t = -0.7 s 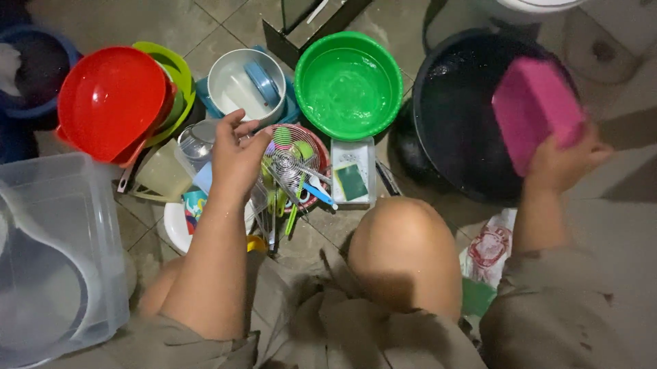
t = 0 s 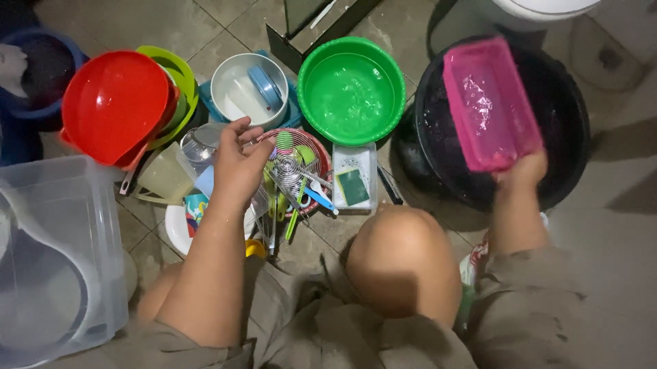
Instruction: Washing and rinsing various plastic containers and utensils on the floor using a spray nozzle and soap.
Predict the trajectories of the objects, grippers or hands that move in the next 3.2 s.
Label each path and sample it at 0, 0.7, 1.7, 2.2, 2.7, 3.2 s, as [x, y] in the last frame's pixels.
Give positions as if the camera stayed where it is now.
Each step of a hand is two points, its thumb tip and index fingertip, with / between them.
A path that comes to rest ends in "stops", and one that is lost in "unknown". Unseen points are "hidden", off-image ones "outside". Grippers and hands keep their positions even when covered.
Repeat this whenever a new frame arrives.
pink rectangular plastic container: [491, 103] [464, 49] [487, 110] [464, 60] [352, 72] [248, 113]
left hand: [269, 140]/[249, 122] [276, 136]/[255, 116] [276, 137]/[256, 117] [275, 135]/[254, 115] [256, 132]/[227, 116] [207, 120]/[186, 130]
right hand: [530, 136]/[522, 129] [509, 65]/[509, 38] [536, 137]/[533, 126] [510, 63]/[509, 39] [417, 50]/[408, 29] [351, 116]/[348, 113]

